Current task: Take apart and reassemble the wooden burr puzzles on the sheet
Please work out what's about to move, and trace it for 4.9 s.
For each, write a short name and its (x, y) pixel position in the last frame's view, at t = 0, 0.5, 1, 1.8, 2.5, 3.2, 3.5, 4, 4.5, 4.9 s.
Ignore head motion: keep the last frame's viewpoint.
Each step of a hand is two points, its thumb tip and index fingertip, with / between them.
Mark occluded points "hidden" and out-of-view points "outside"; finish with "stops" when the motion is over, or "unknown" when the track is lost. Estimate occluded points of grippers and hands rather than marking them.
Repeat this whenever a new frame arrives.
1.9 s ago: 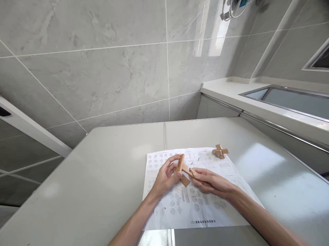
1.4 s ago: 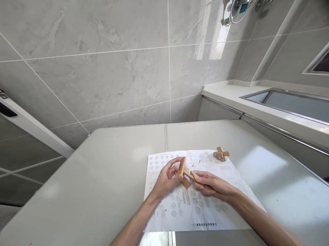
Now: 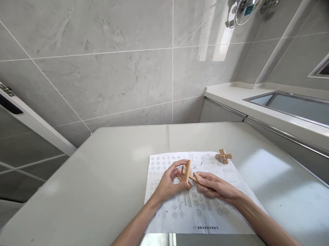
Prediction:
brown wooden slotted puzzle slat: (188, 172) (189, 171) (190, 174) (191, 174) (190, 174) (176, 165) stops
brown wooden notched puzzle slat: (193, 178) (193, 176) (192, 176) (193, 175) (194, 176) (183, 168) (182, 167) (182, 168) (181, 169) (178, 173)
brown wooden C-notched puzzle slat: (184, 180) (184, 180) (184, 180) (184, 180) (184, 180) (184, 180) (188, 183) (191, 179) (194, 176) (192, 174)
left hand: (193, 188)/(189, 165) (193, 185)/(190, 165) (198, 196)/(190, 165) (198, 195)/(190, 163) (189, 172)/(189, 174) (176, 161)/(178, 167) (174, 159)/(176, 166) (175, 159)/(175, 166) (174, 159)/(174, 167) (173, 158)/(174, 169)
right hand: (197, 178)/(203, 185) (197, 176)/(202, 184) (195, 173)/(199, 183) (196, 172)/(198, 182) (194, 174)/(194, 182) (191, 185)/(190, 182) (190, 191)/(181, 180) (194, 183)/(186, 178) (192, 176)/(190, 173) (191, 174)/(191, 176)

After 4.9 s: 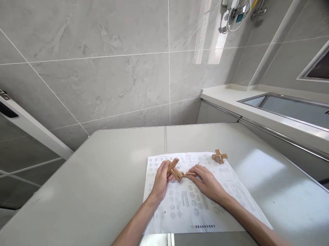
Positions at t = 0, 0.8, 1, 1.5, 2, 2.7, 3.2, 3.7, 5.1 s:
brown wooden slotted puzzle slat: (173, 166) (178, 175) (179, 177) (184, 181) (184, 183) (186, 182) (185, 185) (185, 187) (202, 155)
brown wooden notched puzzle slat: (176, 174) (180, 186) (180, 188) (180, 193) (181, 192) (183, 192) (182, 194) (184, 194) (202, 155)
brown wooden C-notched puzzle slat: (189, 174) (188, 172) (187, 175) (184, 182) (183, 183) (185, 183) (184, 185) (184, 187) (202, 155)
left hand: (170, 160)/(172, 170) (178, 166)/(178, 178) (179, 167)/(179, 179) (183, 172)/(178, 182) (181, 169)/(183, 179) (182, 169)/(188, 178) (182, 171)/(188, 178) (184, 171)/(190, 179) (177, 165)/(181, 167)
right hand: (189, 175)/(189, 177) (195, 173)/(191, 175) (194, 175)/(191, 177) (189, 182)/(185, 183) (189, 182)/(188, 186) (190, 183)/(190, 187) (190, 184)/(189, 189) (188, 186)/(188, 193) (204, 158)/(204, 161)

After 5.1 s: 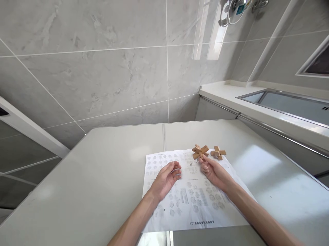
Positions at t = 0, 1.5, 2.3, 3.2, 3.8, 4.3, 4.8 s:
right hand: (202, 155)/(203, 158) (195, 162)/(194, 168) (194, 162)/(194, 169) (194, 161)/(196, 167) (219, 148)/(220, 163) (217, 150)/(221, 161) (216, 149)/(217, 156)

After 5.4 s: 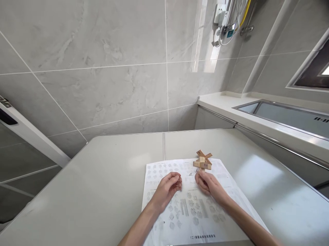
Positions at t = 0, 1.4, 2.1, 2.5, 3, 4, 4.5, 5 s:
light wooden block burr puzzle: (202, 163) (188, 183) (185, 182) (184, 181) (184, 180) (184, 176) stops
left hand: (179, 176)/(181, 178) (195, 197)/(189, 177) (192, 194)/(186, 179) (190, 191)/(185, 177) (190, 193)/(185, 180) (180, 186)/(176, 174) (183, 181)/(183, 180) (184, 182)/(185, 181)
right hand: (198, 170)/(199, 185) (187, 187)/(186, 187) (188, 185)/(186, 185) (188, 183)/(186, 182) (189, 182)/(186, 182) (194, 175)/(190, 172) (193, 175)/(190, 174) (194, 177)/(191, 181)

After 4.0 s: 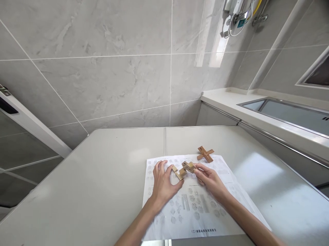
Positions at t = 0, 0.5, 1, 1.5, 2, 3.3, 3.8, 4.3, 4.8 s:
light wooden block burr puzzle: (184, 170) (186, 169) (187, 170) (188, 172) (187, 172) (182, 175) (180, 177) (180, 181) (155, 163)
left hand: (180, 180)/(176, 168) (183, 175)/(183, 174) (184, 176)/(185, 175) (185, 177)/(186, 178) (184, 177)/(184, 179) (184, 186)/(179, 168) (186, 189)/(178, 169) (189, 190)/(184, 175) (160, 164)/(155, 156)
right hand: (194, 169)/(190, 167) (194, 169)/(190, 168) (194, 172)/(191, 175) (194, 173)/(192, 176) (190, 178)/(191, 175) (189, 175)/(191, 174) (188, 175)/(189, 175) (187, 181)/(184, 183) (189, 175)/(187, 171)

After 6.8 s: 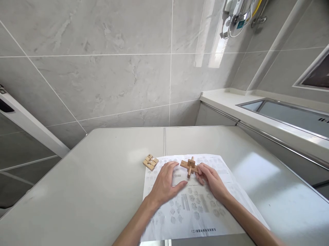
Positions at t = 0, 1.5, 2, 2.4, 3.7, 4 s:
brown wooden slotted puzzle slat: (191, 164) (185, 177) (181, 180) (179, 170) (177, 167) (177, 168)
brown wooden notched puzzle slat: (190, 169) (186, 185) (185, 185) (177, 172) (174, 169) (175, 169)
brown wooden C-notched puzzle slat: (189, 167) (183, 179) (186, 173) (188, 163) (187, 171) (188, 171)
left hand: (187, 183)/(181, 164) (195, 202)/(185, 170) (194, 201)/(181, 165) (184, 176)/(183, 167) (172, 165)/(184, 168) (176, 166)/(183, 165)
right hand: (199, 164)/(201, 176) (190, 174)/(186, 178) (194, 170)/(190, 172) (195, 166)/(193, 168) (191, 171)/(197, 180) (194, 169)/(199, 175)

